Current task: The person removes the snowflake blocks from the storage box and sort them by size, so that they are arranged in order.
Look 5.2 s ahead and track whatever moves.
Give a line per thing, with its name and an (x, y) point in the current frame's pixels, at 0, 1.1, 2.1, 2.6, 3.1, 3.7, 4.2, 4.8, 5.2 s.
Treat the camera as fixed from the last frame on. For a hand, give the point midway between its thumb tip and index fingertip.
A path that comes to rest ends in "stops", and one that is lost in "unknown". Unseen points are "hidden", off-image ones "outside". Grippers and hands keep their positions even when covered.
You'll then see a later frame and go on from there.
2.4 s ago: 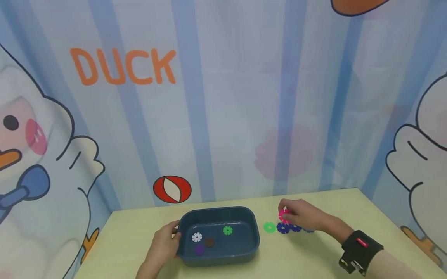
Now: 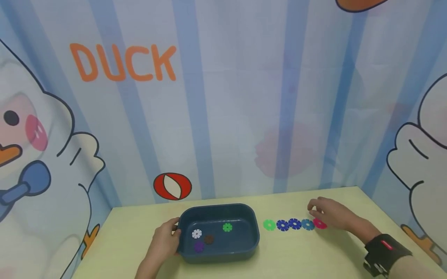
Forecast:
small green snowflake block: (228, 227) (228, 227) (228, 227) (228, 227) (227, 227) (233, 213) (250, 210) (269, 207) (283, 209)
right hand: (301, 208) (248, 212) (231, 215) (226, 219) (226, 222) (229, 211) (245, 205) (263, 202) (275, 204)

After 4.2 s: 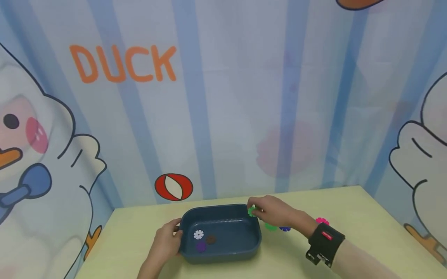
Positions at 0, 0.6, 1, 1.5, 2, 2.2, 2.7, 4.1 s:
small green snowflake block: (252, 211) (272, 207) (286, 209) (304, 210) (320, 213) (324, 215) (333, 219) hidden
right hand: (247, 205) (265, 202) (278, 204) (294, 205) (309, 207) (313, 209) (321, 211) (286, 207)

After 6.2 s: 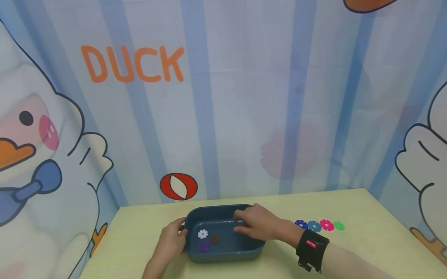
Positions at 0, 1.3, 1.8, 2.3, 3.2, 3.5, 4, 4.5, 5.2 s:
brown snowflake block: (215, 239) hidden (215, 239) (216, 236) (251, 217) (261, 214) (278, 215) (297, 218) (321, 216)
right hand: (233, 220) (214, 232) (215, 233) (215, 233) (245, 215) (255, 212) (271, 211) (287, 211) (309, 209)

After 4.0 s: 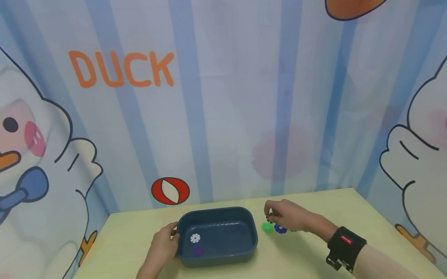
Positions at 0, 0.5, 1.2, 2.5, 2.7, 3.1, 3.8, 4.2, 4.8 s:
brown snowflake block: (270, 216) (288, 218) (311, 215) (338, 222) (338, 223) (338, 224) hidden hidden (337, 224)
right hand: (263, 212) (279, 212) (300, 209) (327, 214) (327, 214) (326, 214) (294, 207) (278, 209) (259, 212)

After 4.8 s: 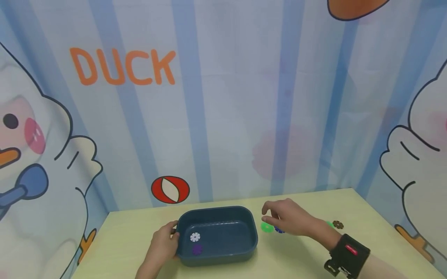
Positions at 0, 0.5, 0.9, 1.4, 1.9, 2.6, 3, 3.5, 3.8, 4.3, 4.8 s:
purple snowflake block: (198, 250) (198, 250) (198, 250) (198, 250) (198, 250) (198, 250) (198, 250) (199, 250) (199, 249) (212, 237) (232, 223)
right hand: (259, 212) (245, 218) (232, 221) (217, 229) (207, 235) (198, 241) (198, 244) (199, 242) (200, 242) (209, 231) (229, 218)

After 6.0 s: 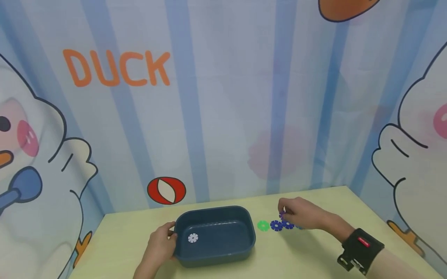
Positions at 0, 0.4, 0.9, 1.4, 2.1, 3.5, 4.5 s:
purple snowflake block: (283, 215) (298, 213) (316, 215) (333, 217) (345, 217) (342, 221) hidden
right hand: (275, 209) (288, 206) (305, 210) (322, 210) (332, 209) (325, 208) (275, 208)

